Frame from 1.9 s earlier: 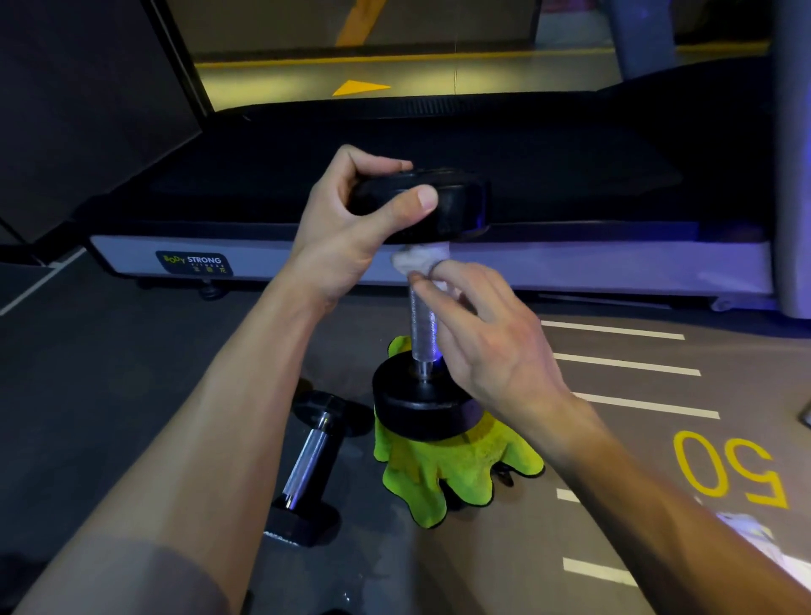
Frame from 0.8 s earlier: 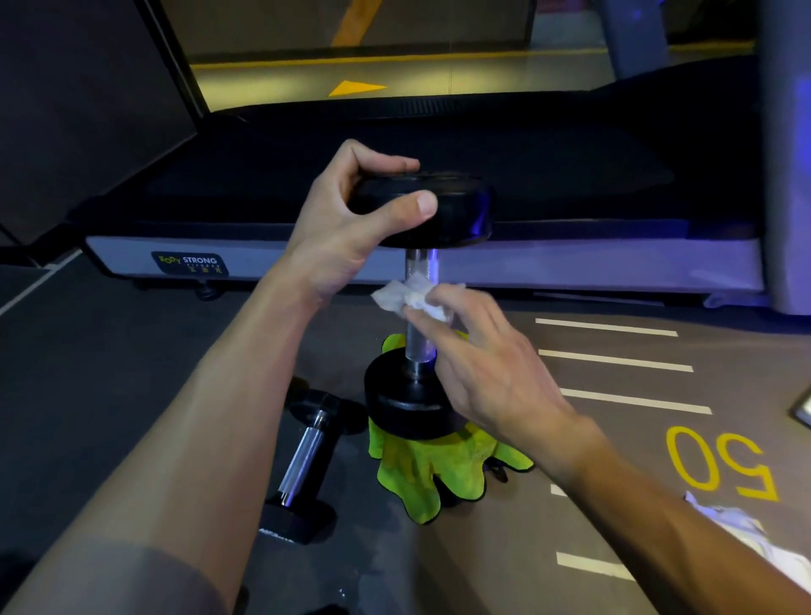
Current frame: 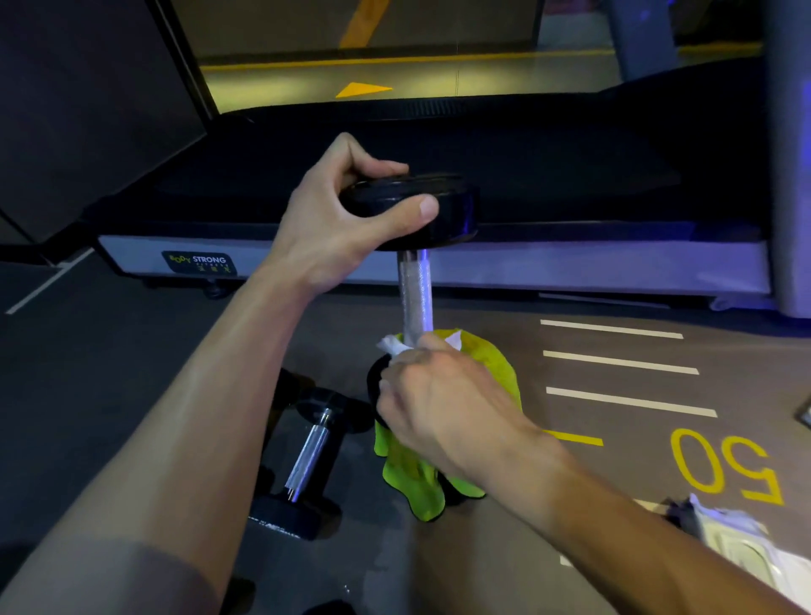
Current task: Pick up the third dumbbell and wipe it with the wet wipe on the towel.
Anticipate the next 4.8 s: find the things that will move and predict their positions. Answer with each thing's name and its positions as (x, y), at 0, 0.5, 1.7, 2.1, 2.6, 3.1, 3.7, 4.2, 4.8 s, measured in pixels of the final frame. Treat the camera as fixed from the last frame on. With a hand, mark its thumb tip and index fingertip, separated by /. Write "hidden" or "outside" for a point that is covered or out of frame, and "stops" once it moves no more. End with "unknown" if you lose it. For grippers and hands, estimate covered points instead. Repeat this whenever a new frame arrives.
white wet wipe: (408, 344) (392, 352) (409, 344) (433, 343) (432, 290) (412, 303) (395, 304) (393, 310) (408, 303)
left hand: (431, 202)/(389, 181) (415, 206)/(382, 184) (412, 198)/(379, 178) (408, 200)/(376, 181) (415, 198)/(383, 180) (418, 203)/(386, 180) (408, 200)/(377, 181) stops
right hand: (385, 375)/(406, 407) (412, 380)/(384, 385) (418, 338)/(416, 336) (438, 339)/(432, 338) (437, 279)/(431, 273) (406, 275)/(408, 274) (368, 269)/(369, 271) (377, 264)/(379, 282) (421, 240)/(410, 269)

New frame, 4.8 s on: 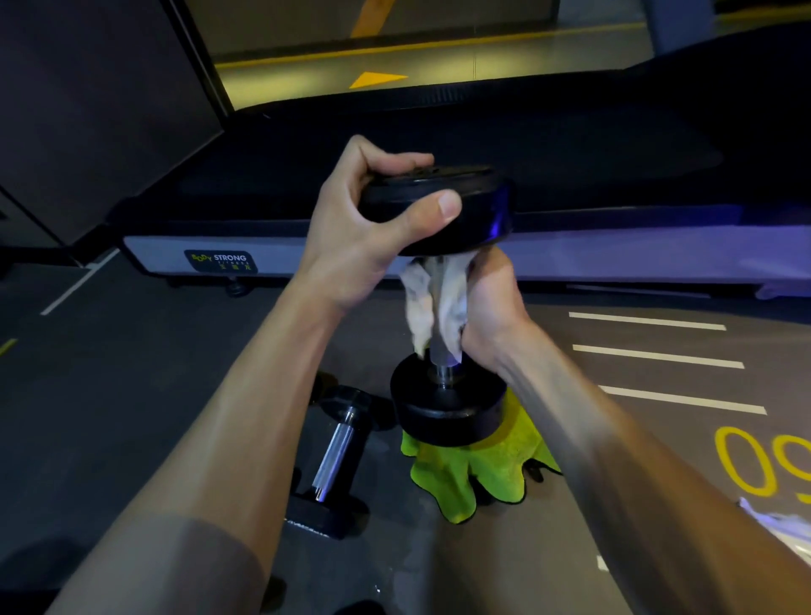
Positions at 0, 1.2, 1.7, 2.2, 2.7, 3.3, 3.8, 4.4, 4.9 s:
black dumbbell with straight steel handle: (442, 314) (441, 311) (441, 314) (447, 318) (446, 326) (461, 329) (454, 325) (451, 311) (469, 316)
white wet wipe: (440, 302) (445, 366) (486, 314) (427, 338) (464, 338) (427, 391) (496, 352) (441, 344) (451, 318)
left hand: (445, 195)/(407, 174) (440, 195)/(398, 176) (446, 196)/(398, 180) (471, 201)/(417, 176) (470, 206)/(410, 180) (496, 217)/(433, 181) (471, 208)/(412, 182) (466, 198)/(415, 177) (516, 205)/(456, 172)
right hand: (452, 233)/(442, 265) (439, 371)/(442, 362) (489, 286)/(473, 298) (467, 266)/(415, 316) (462, 319)/(433, 348) (446, 420)/(417, 406) (518, 326)/(495, 349) (443, 363)/(427, 355) (462, 326)/(448, 303)

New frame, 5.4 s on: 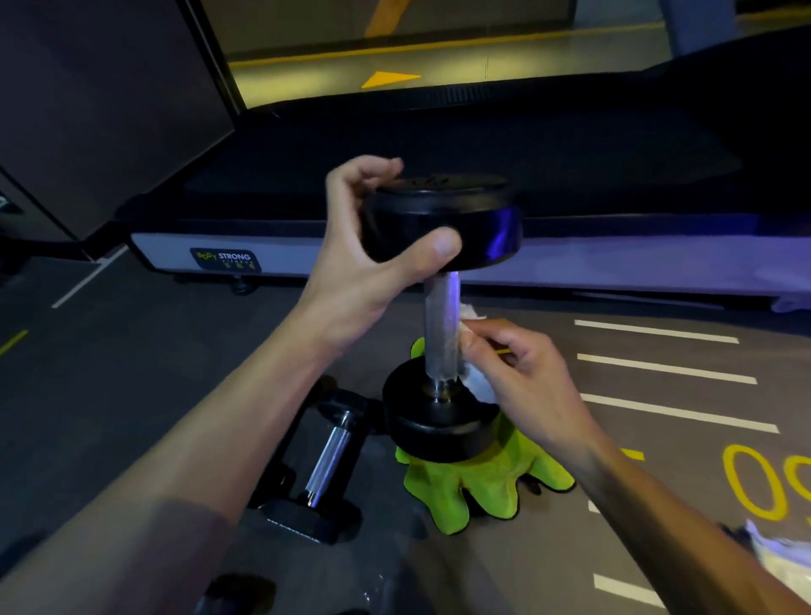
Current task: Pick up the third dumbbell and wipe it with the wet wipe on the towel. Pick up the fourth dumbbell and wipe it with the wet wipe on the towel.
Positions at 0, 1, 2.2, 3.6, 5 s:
black dumbbell with straight steel handle: (441, 326) (218, 335) (215, 402) (209, 418) (209, 418)
black dumbbell with contoured chrome handle: hidden outside outside outside (467, 337)
white wet wipe: (475, 368) (337, 365) (308, 391) (408, 523) (556, 423)
left hand: (459, 225)/(394, 173) (219, 309)/(235, 335) (212, 419)/(206, 407) outside (491, 290)/(451, 255)
right hand: (466, 333)/(447, 332) (327, 330)/(322, 343) (314, 362)/(307, 367) (408, 509)/(404, 517) (559, 411)/(532, 386)

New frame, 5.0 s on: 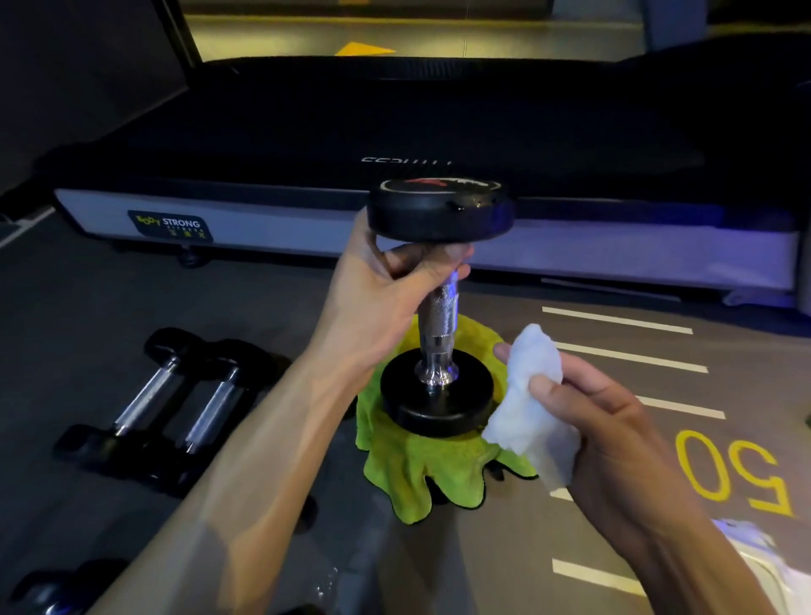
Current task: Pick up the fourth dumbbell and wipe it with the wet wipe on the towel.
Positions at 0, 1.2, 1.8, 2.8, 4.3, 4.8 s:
black dumbbell with contoured chrome handle: (438, 311) (433, 300) (433, 300) (433, 295) stops
white wet wipe: (532, 406) (419, 364) (421, 375) (432, 298) (443, 246) (449, 267)
left hand: (467, 257)/(423, 219) (448, 229)/(420, 173) (443, 229)/(415, 176) (438, 227)/(408, 174) (384, 159)/(428, 163) (386, 159)/(432, 168)
right hand: (536, 392)/(507, 365) (439, 377)/(424, 380) (439, 375)/(406, 369) (442, 318)/(417, 313) (440, 290)/(414, 255) (420, 318)/(414, 263)

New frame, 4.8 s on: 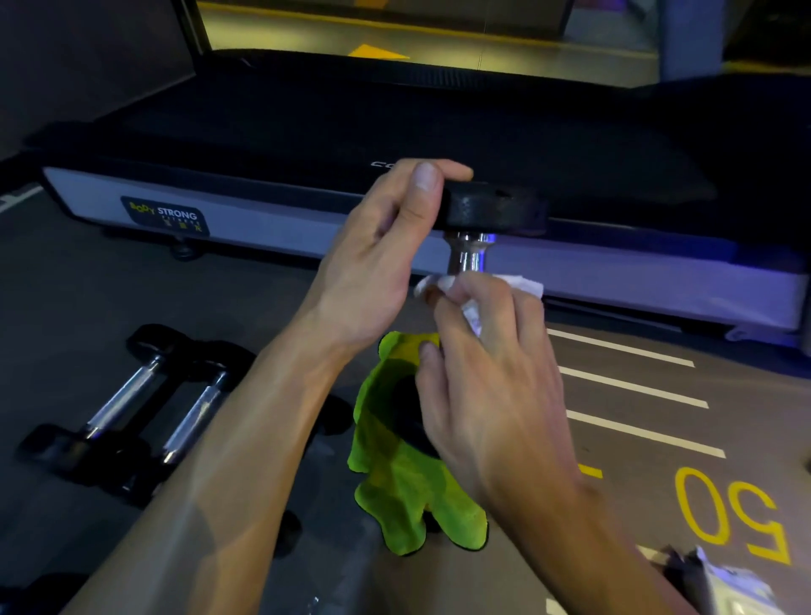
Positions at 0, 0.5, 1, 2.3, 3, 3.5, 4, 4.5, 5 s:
white wet wipe: (475, 292) (495, 263) (485, 255) (481, 267) (454, 249) (461, 265) (446, 253) (433, 333) (415, 378)
left hand: (419, 170)/(466, 183) (417, 168)/(463, 182) (424, 165)/(466, 181) (415, 170)/(456, 183) (419, 172)/(462, 183) (421, 175)/(459, 182) (427, 178)/(462, 182) (432, 183)/(462, 184) (441, 188)/(468, 188)
right hand: (439, 346)/(436, 285) (477, 304)/(498, 243) (445, 308)/(445, 250) (466, 306)/(479, 252) (461, 302)/(448, 268) (464, 288)/(454, 258) (462, 300)/(442, 275) (467, 367)/(427, 361) (432, 398)/(397, 392)

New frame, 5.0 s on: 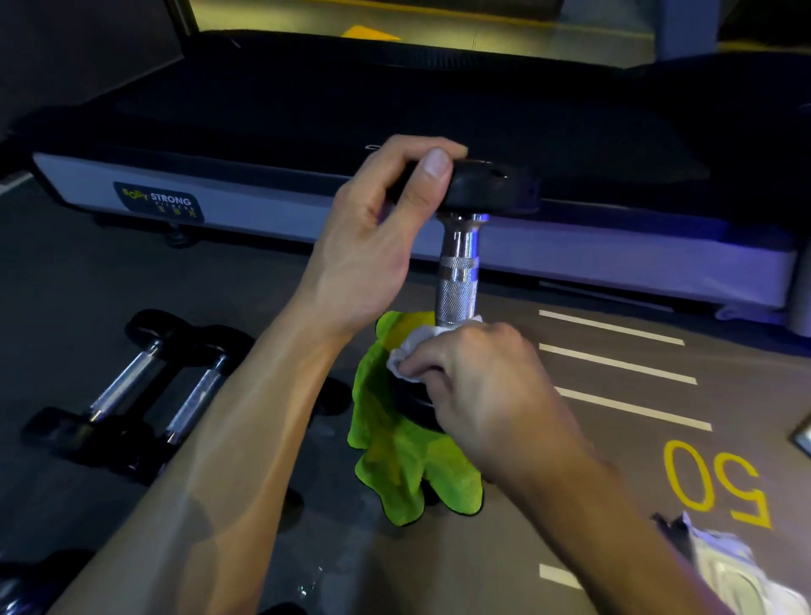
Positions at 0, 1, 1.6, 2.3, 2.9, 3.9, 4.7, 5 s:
black dumbbell with contoured chrome handle: (456, 292) (457, 311) (453, 298) (456, 295) (459, 295) (451, 297) (414, 297) (415, 294)
white wet wipe: (412, 350) (448, 384) (466, 369) (454, 307) (468, 230) (466, 232) (449, 346) (410, 368)
left hand: (434, 162)/(461, 162) (497, 184)/(467, 182) (480, 166)/(465, 175) (482, 157)/(471, 171) (486, 151)/(474, 169) (471, 151)/(462, 165) (399, 157)/(408, 173) (417, 149)/(416, 165)
right hand: (428, 369)/(395, 364) (432, 391)/(415, 380) (464, 393)/(452, 383) (463, 323)/(452, 316) (488, 245)/(478, 229) (473, 259)/(465, 240) (438, 351)/(437, 343) (420, 371)/(394, 368)

